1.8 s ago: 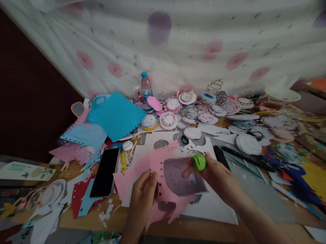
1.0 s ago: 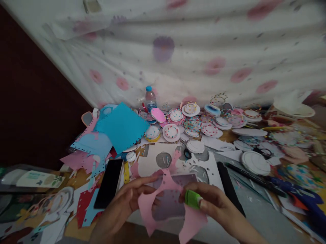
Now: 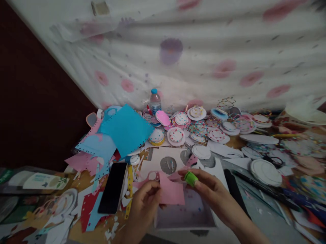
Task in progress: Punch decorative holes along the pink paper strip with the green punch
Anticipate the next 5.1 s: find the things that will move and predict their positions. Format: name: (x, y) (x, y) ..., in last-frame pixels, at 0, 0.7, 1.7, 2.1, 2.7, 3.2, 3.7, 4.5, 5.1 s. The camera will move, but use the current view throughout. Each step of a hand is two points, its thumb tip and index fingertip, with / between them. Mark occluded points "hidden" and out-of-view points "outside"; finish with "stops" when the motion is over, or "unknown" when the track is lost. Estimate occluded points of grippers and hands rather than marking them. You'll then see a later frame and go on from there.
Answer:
pink paper strip: (171, 189) (167, 196) (165, 193) (164, 192) (165, 192) (165, 192) (167, 197) (165, 195) (166, 191)
green craft punch: (191, 179) (190, 200) (184, 195) (184, 200) (184, 203) (184, 204) (184, 204) (189, 196) (186, 193)
left hand: (163, 189)/(163, 191) (171, 199)/(171, 198) (172, 197)/(174, 192) (172, 196)/(173, 202) (174, 198)/(173, 204) (174, 200)/(173, 203) (185, 219)/(180, 190) (166, 189)/(166, 204) (170, 195)/(170, 195)
right hand: (192, 181)/(183, 173) (190, 214)/(188, 198) (182, 205)/(180, 193) (180, 213)/(178, 200) (179, 217)/(177, 202) (179, 214)/(178, 203) (181, 210)/(175, 196) (185, 206)/(179, 191) (187, 196)/(182, 194)

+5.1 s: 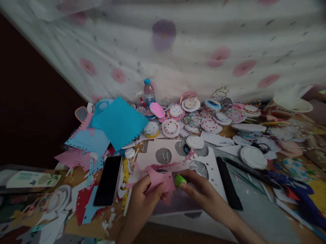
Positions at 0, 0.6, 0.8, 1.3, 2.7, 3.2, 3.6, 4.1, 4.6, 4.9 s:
pink paper strip: (160, 180) (161, 180) (160, 179) (161, 179) (163, 179) (163, 182) (162, 185) (160, 183) (148, 179) (148, 174)
green craft punch: (180, 181) (181, 186) (182, 187) (180, 185) (180, 190) (181, 193) (178, 194) (182, 193) (185, 185) (183, 189)
left hand: (164, 183)/(164, 184) (167, 186)/(170, 182) (168, 186)/(170, 181) (168, 184)/(168, 178) (172, 188)/(174, 181) (174, 195)/(174, 183) (184, 207)/(179, 186) (164, 183)/(163, 197) (153, 181)/(154, 178) (159, 179)/(163, 178)
right hand: (180, 183)/(176, 182) (175, 194)/(172, 184) (176, 197)/(175, 187) (175, 192)/(173, 185) (174, 201)/(174, 190) (179, 198)/(174, 191) (177, 198)/(172, 185) (179, 201)/(173, 184) (187, 190)/(182, 187) (181, 194)/(181, 190)

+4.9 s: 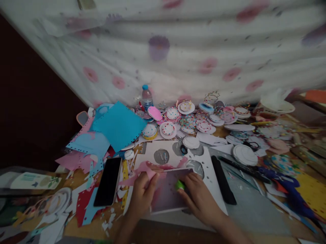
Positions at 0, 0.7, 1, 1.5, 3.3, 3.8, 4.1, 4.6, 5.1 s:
pink paper strip: (147, 171) (151, 172) (150, 171) (152, 174) (172, 158) (151, 138) (151, 144) (152, 152) (151, 153)
green craft punch: (180, 185) (187, 181) (188, 181) (186, 182) (197, 161) (204, 167) (208, 167) (187, 151) (172, 150)
shallow white paper box: (171, 191) (175, 197) (176, 196) (174, 196) (174, 187) stops
left hand: (157, 176)/(161, 175) (159, 176)/(162, 175) (159, 175)/(159, 181) (161, 177)/(161, 182) (176, 160)/(167, 163) (151, 140)/(151, 142) unknown
right hand: (178, 189)/(177, 187) (194, 178)/(188, 187) (195, 178)/(190, 188) (191, 179)/(189, 187) (203, 162)/(191, 159) (208, 167)/(196, 166) (213, 166)/(203, 165) (178, 153)/(175, 155) (167, 153)/(166, 154)

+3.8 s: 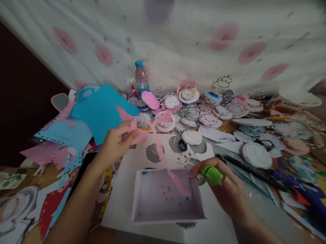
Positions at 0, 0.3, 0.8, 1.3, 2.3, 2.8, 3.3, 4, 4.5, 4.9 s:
pink paper strip: (140, 130) (141, 138) (141, 148) (141, 149) (140, 149) (140, 148) (139, 147) (144, 147) (147, 155) (147, 156)
green craft punch: (212, 175) (218, 173) (187, 149) (167, 146) (172, 145) (175, 145) (186, 167) (173, 157) (165, 156) (163, 159)
right hand: (221, 176)/(201, 172) (225, 174)/(210, 170) (175, 151)/(171, 153) (161, 149)/(160, 150) (163, 150)/(164, 151) (166, 150)/(164, 151) (172, 171)/(173, 173) (157, 151)/(160, 158) (162, 164)/(162, 153) (161, 153)/(164, 157)

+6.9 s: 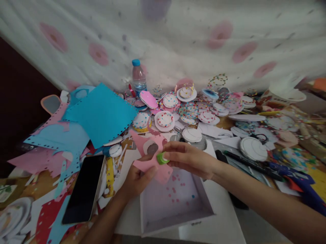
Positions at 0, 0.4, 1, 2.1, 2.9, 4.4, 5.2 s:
pink paper strip: (154, 161) (156, 164) (161, 170) (163, 175) (163, 171) stops
green craft punch: (162, 158) (164, 159) (170, 175) (171, 182) (176, 179) (173, 183) (172, 184)
left hand: (156, 167)/(162, 162) (158, 170)/(160, 175) (163, 182)/(159, 193) (163, 191)/(152, 197) (162, 180)/(152, 190) (165, 179)/(155, 191) (165, 180)/(154, 192)
right hand: (164, 156)/(162, 153) (166, 166)/(165, 156) (171, 191)/(167, 176) (167, 191)/(172, 188) (174, 191)/(170, 184) (166, 195)/(169, 188) (168, 193)/(166, 191)

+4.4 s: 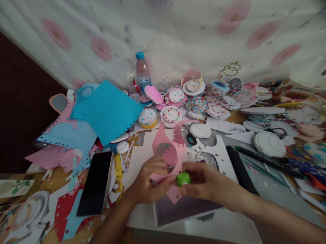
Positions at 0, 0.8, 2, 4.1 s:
pink paper strip: (172, 167) (172, 168) (155, 145) (151, 138)
green craft punch: (183, 180) (182, 181) (259, 204) (232, 183)
left hand: (175, 176)/(165, 188) (175, 177)/(163, 188) (159, 148)/(159, 152) (115, 198)/(113, 193)
right hand: (178, 192)/(180, 185) (179, 191)/(176, 188) (254, 207)/(254, 198) (230, 183)/(228, 179)

